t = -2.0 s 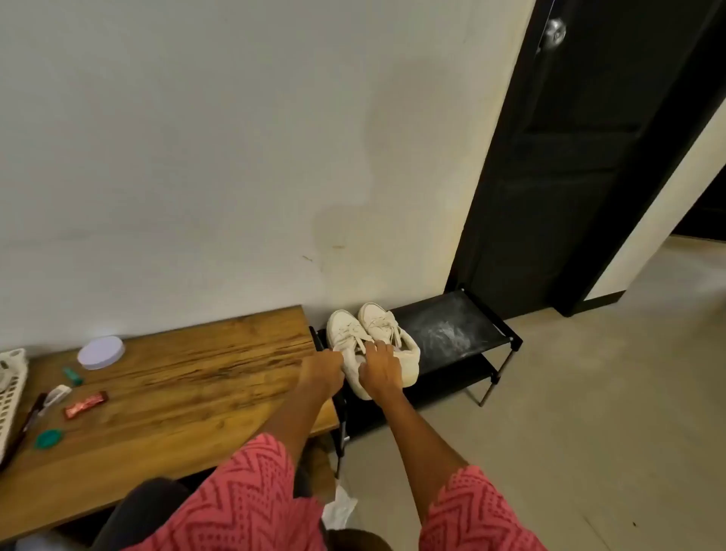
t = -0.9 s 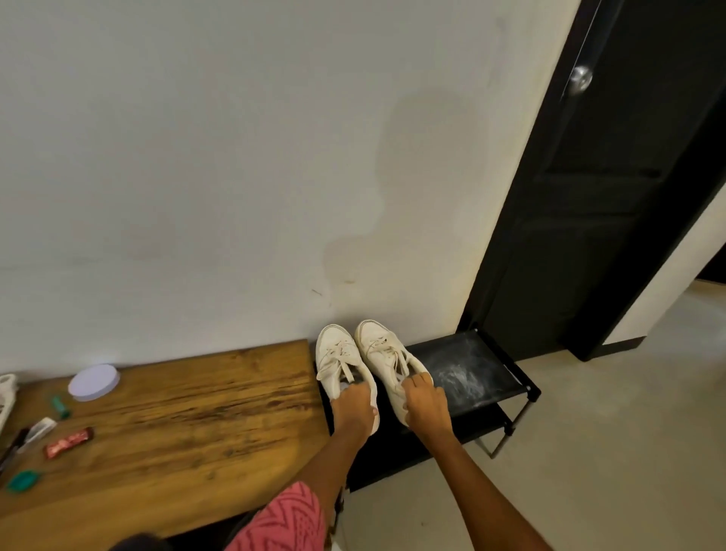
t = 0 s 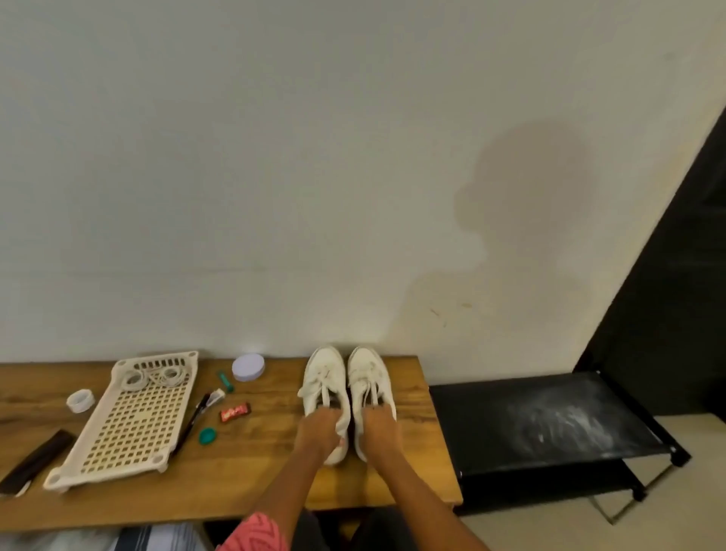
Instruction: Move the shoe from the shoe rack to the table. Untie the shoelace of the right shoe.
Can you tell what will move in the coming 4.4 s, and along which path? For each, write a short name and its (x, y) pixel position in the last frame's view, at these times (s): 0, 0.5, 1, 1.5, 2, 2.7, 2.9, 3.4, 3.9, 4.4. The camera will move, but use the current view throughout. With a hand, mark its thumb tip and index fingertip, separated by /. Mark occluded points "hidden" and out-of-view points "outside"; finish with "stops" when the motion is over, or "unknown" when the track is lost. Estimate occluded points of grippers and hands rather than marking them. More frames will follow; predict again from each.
left hand: (342, 433)/(339, 416) (341, 445)/(335, 421) (344, 391)/(343, 387) (358, 392)/(360, 372) (353, 368)/(360, 366) (357, 379)/(355, 381) (331, 350)/(336, 353) (325, 367)/(325, 360) (364, 388)/(363, 382) (372, 384)/(373, 380)
right hand: (362, 424)/(363, 417) (353, 438)/(360, 424) (370, 390)/(382, 391) (370, 387)/(379, 384) (366, 373)/(369, 374) (434, 333)/(435, 330) (415, 364)/(412, 365) (386, 382)/(384, 389) (373, 383)/(375, 378) (390, 379)/(392, 376)

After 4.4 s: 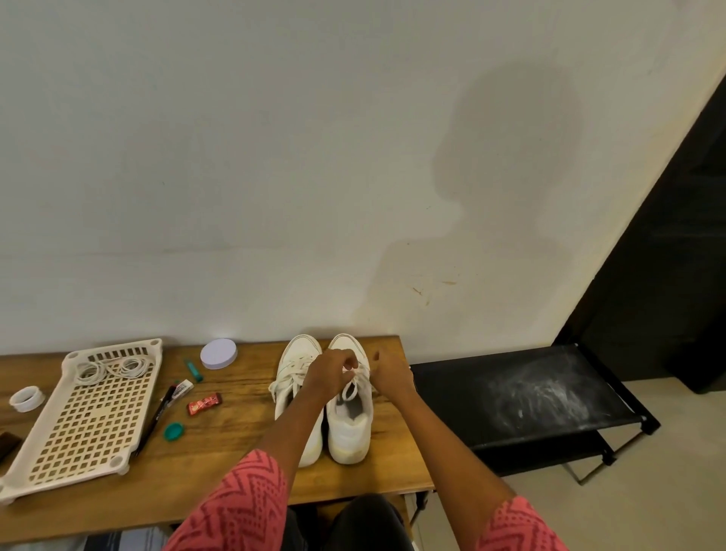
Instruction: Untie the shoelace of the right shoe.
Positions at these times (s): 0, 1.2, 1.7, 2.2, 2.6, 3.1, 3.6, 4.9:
left hand: (351, 370)/(352, 366) (338, 379)/(342, 370) (342, 384)/(344, 377) (344, 386)/(343, 377) (349, 381)/(348, 376) (313, 329)/(320, 333) (331, 370)/(336, 366) (334, 371)/(340, 370)
right hand: (369, 364)/(372, 360) (352, 378)/(353, 375) (363, 382)/(363, 383) (373, 359)/(371, 363) (394, 351)/(393, 348) (351, 385)/(356, 376) (351, 375)/(354, 374) (359, 388)/(358, 375)

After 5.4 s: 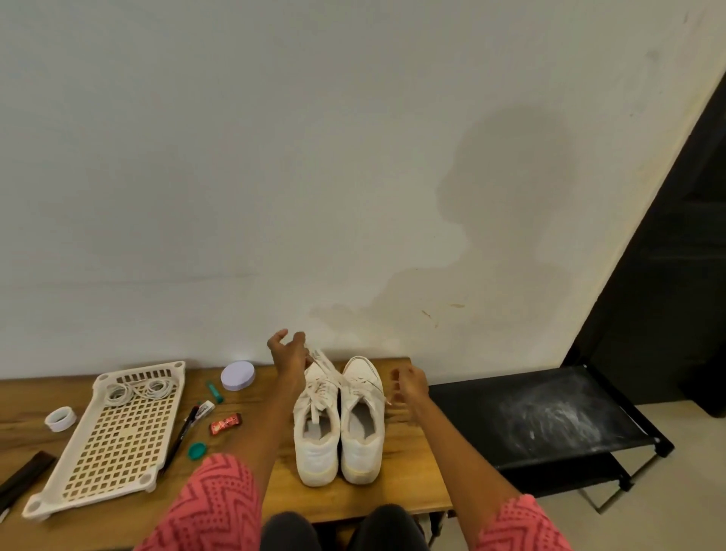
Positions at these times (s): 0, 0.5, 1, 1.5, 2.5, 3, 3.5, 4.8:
white shoelace: (357, 386) (364, 354) (392, 387) (385, 406) (386, 377) (368, 383) (368, 385) (383, 393)
left hand: (303, 340)/(290, 333) (291, 324)/(270, 315) (373, 354)/(375, 345) (337, 396)/(343, 389) (354, 394)/(346, 400) stops
right hand: (398, 372)/(392, 377) (411, 352)/(404, 357) (456, 340)/(451, 338) (397, 393)/(399, 399) (381, 315)/(387, 308) (361, 389)/(361, 382) (370, 394)/(372, 389) (422, 381)/(419, 382)

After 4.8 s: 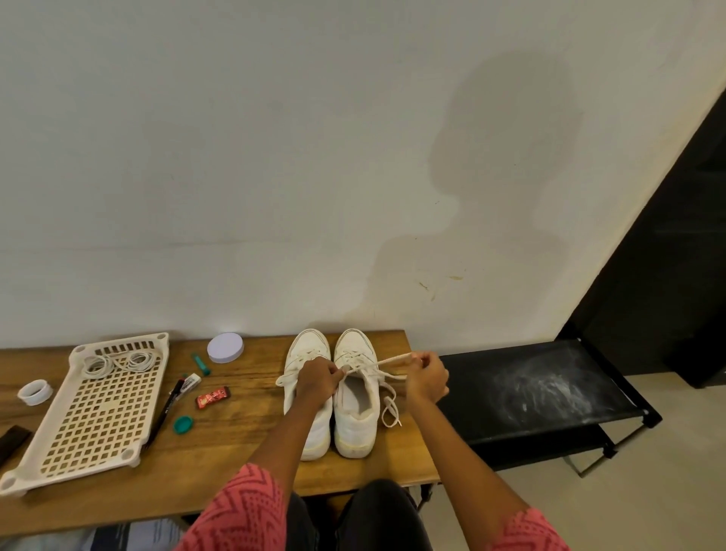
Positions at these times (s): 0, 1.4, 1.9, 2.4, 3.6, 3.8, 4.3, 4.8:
white shoelace: (377, 367) (366, 366) (383, 384) (363, 364) (364, 365) (365, 366) (360, 368) (349, 365)
left hand: (344, 366)/(338, 377) (346, 366)/(338, 383) (351, 365)/(354, 353) (349, 367)/(355, 358) (355, 362)/(359, 347) (363, 363)/(362, 356) (360, 374)/(349, 369) (309, 362)/(307, 350)
right hand: (418, 355)/(415, 357) (372, 355)/(371, 356) (407, 372)/(407, 375) (367, 367)/(380, 357) (371, 375)/(374, 370) stops

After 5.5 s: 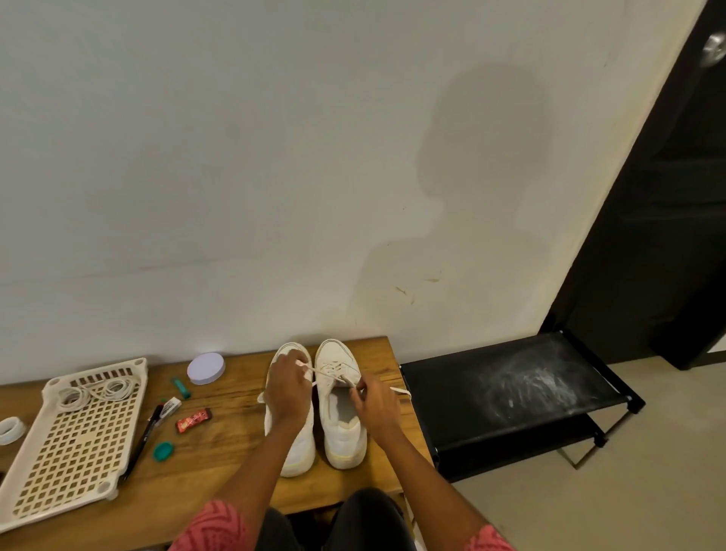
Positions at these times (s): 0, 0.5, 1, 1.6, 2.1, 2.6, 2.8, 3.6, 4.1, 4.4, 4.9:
white shoelace: (330, 371) (349, 374) (334, 373) (327, 378) (342, 374) (335, 374) (334, 375) (348, 371) (338, 369) (361, 373) (360, 367)
left hand: (295, 371)/(296, 360) (350, 375)/(353, 346) (307, 412)/(308, 378) (297, 413)/(293, 416) (343, 376)/(330, 369) (332, 378)/(326, 379) (332, 374)/(326, 376) stops
right hand: (349, 385)/(355, 382) (346, 385)/(355, 382) (350, 386)/(357, 385) (351, 386)/(358, 385) (346, 369)/(349, 365) (336, 373)/(338, 372) (337, 373)/(339, 372) (376, 362)/(374, 365) (351, 356)/(349, 357) (379, 352)/(379, 343) (404, 342)/(400, 345)

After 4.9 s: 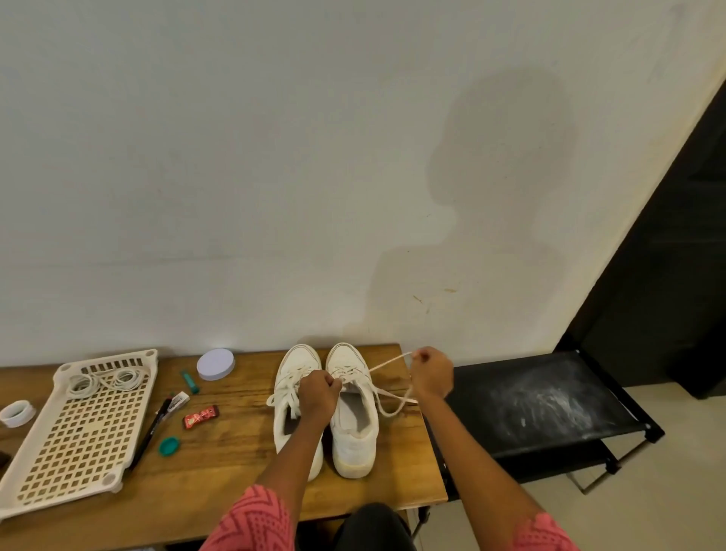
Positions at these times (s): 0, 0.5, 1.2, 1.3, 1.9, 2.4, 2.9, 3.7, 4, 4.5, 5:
white shoelace: (373, 375) (363, 380) (359, 377) (361, 375) (354, 373) (360, 378) (361, 377) (364, 380) (363, 379) (347, 392) (364, 381)
left hand: (339, 378)/(333, 386) (339, 379)/(333, 377) (358, 381)/(358, 370) (356, 383)/(357, 374) (358, 375)/(353, 365) (359, 377)/(358, 369) (358, 379)/(352, 362) (364, 382)/(360, 373) (361, 388)/(355, 370) (325, 414)/(305, 413) (359, 382)/(358, 367)
right hand: (420, 353)/(415, 355) (377, 372)/(383, 360) (367, 379)/(368, 380) (368, 378)/(369, 381) (365, 379)/(368, 384) stops

